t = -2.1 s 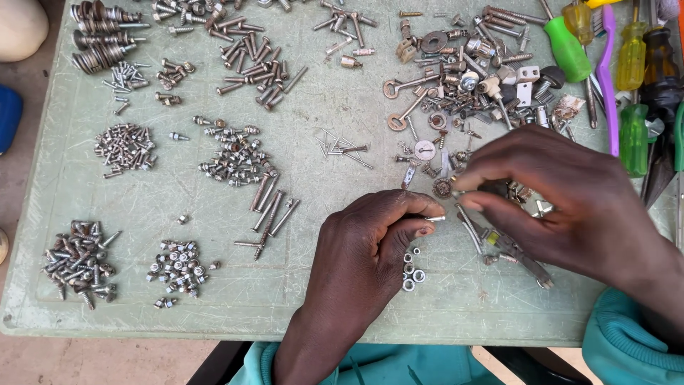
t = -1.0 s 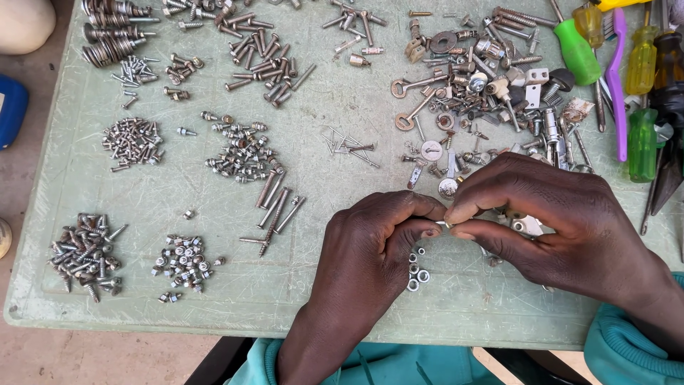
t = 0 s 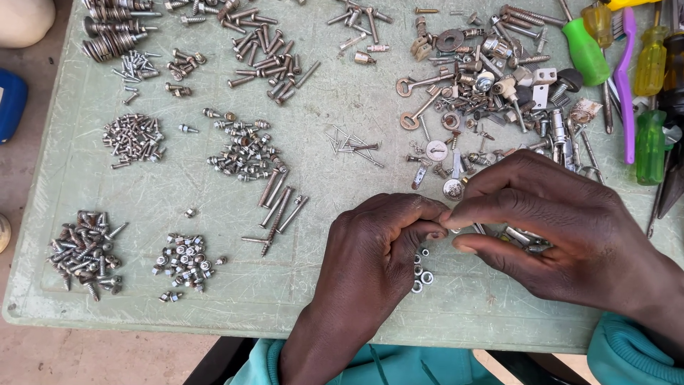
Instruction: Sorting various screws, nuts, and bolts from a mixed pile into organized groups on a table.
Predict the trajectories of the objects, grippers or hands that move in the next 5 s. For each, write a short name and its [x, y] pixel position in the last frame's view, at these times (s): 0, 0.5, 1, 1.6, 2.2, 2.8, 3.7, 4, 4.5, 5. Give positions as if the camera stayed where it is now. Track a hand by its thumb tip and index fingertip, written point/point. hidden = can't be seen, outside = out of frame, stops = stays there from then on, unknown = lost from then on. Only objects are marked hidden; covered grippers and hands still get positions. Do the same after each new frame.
bolt stacked with small washers: [441, 225] [439, 223] [431, 215] [431, 216] [432, 215] [433, 216] [436, 216] [436, 216] [437, 216] [453, 209]
small silver washer: [450, 226] [450, 222] [441, 216] [438, 216] [436, 216] [437, 217] [438, 218] [438, 216] [438, 217] hidden
left hand: [422, 227]/[451, 221] [420, 228]/[456, 215] [402, 234]/[434, 198] [398, 245]/[431, 198] [396, 248]/[431, 199] [402, 240]/[430, 199] [405, 239]/[431, 198] [405, 237]/[428, 199] [407, 241]/[430, 198] [396, 246]/[430, 202]
right hand: [458, 248]/[449, 217] [470, 223]/[457, 211] [497, 200]/[484, 224] [483, 210]/[456, 226] [473, 205]/[437, 194] [456, 224]/[454, 218] [446, 242]/[433, 198] [451, 237]/[442, 201] [445, 239]/[431, 200] [442, 237]/[436, 208]

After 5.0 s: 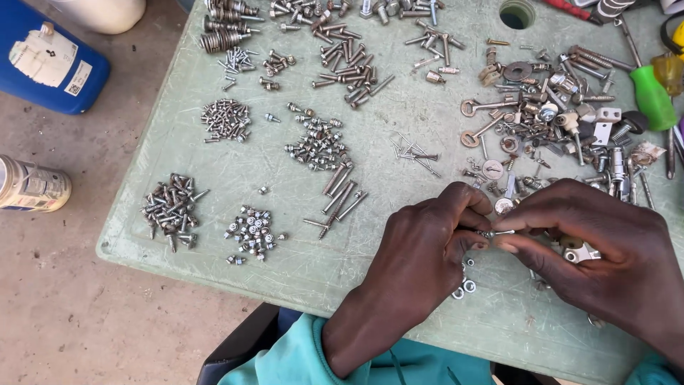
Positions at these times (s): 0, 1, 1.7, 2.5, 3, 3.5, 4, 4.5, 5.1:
bolt stacked with small washers: [493, 233] [499, 213] [256, 25] [219, 32] stops
left hand: [446, 252]/[488, 215] [462, 230]/[479, 196] [419, 271]/[418, 255] [383, 259]/[391, 249] [440, 254]/[443, 242] [423, 249]/[426, 241] [423, 251]/[430, 251] stops
right hand: [498, 248]/[495, 221] [519, 229]/[531, 224] [267, 0]/[272, 30] [660, 108]/[612, 104] [648, 232]/[630, 207] [631, 218]/[624, 201] [600, 169]/[586, 164] [582, 124]/[590, 117] [600, 145]/[564, 113]

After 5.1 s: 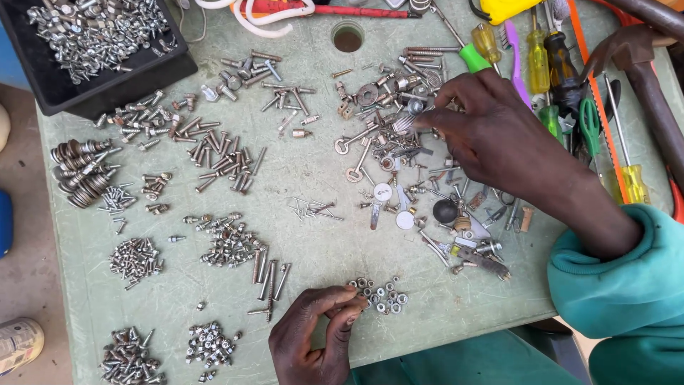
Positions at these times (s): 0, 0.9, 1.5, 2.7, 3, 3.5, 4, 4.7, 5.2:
right hand: [455, 133]/[415, 120] [425, 154]/[386, 158] [394, 136]/[371, 126] [423, 121]/[417, 118] [394, 118]/[386, 127] [395, 150]/[393, 150] [387, 142]/[388, 149] [468, 95]/[455, 94] [418, 97]/[416, 105]

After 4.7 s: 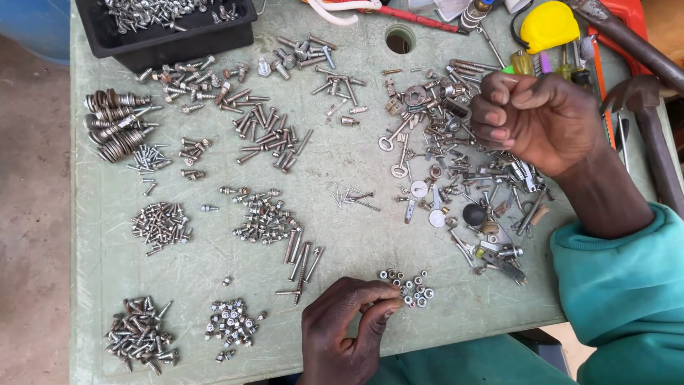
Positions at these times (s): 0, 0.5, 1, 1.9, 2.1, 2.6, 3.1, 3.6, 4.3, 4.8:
right hand: [524, 105]/[511, 103] [467, 103]/[460, 111] [449, 82]/[454, 79] [439, 90]/[426, 81] [438, 83]/[435, 86] [456, 73]/[461, 75] [458, 79]/[458, 89] [499, 53]/[485, 87] [429, 135]/[423, 129] [445, 128]/[432, 134]

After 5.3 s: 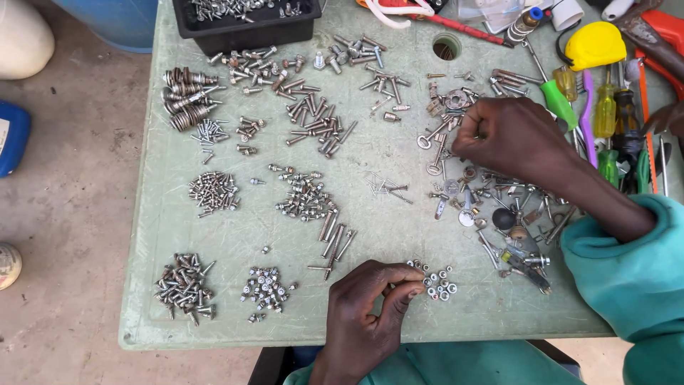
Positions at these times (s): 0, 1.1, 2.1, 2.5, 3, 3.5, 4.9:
left hand: [416, 281]/[422, 282] [413, 285]/[421, 285] [410, 284]/[420, 286] [412, 287]/[420, 287] [398, 275]/[405, 270] [481, 285]/[434, 240] [395, 244]/[409, 244]
right hand: [461, 145]/[466, 148] [424, 153]/[387, 149] [394, 201]/[377, 177] [376, 199]/[368, 189] [444, 182]/[406, 156] [533, 155]/[514, 146] [537, 145]/[518, 134]

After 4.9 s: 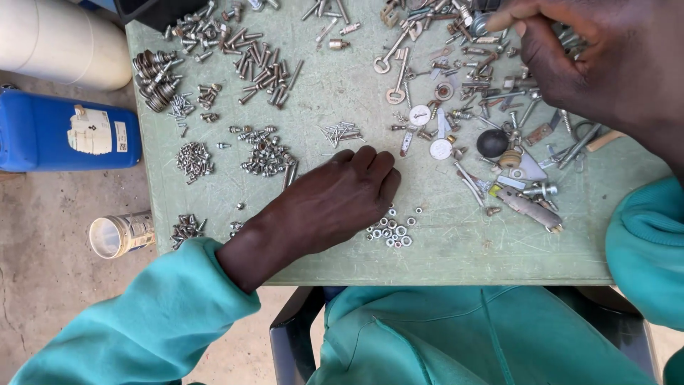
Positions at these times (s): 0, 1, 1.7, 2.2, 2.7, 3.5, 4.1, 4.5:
left hand: [358, 187]/[376, 185] [355, 197]/[370, 188] [359, 184]/[370, 178] [320, 207]/[355, 187] unknown
right hand: [526, 23]/[498, 14] [521, 24]/[495, 20] [526, 19]/[493, 20] [535, 14]/[503, 11] [538, 18]/[497, 23] [518, 79]/[506, 71] [511, 68]/[488, 40] [476, 89]/[468, 70]

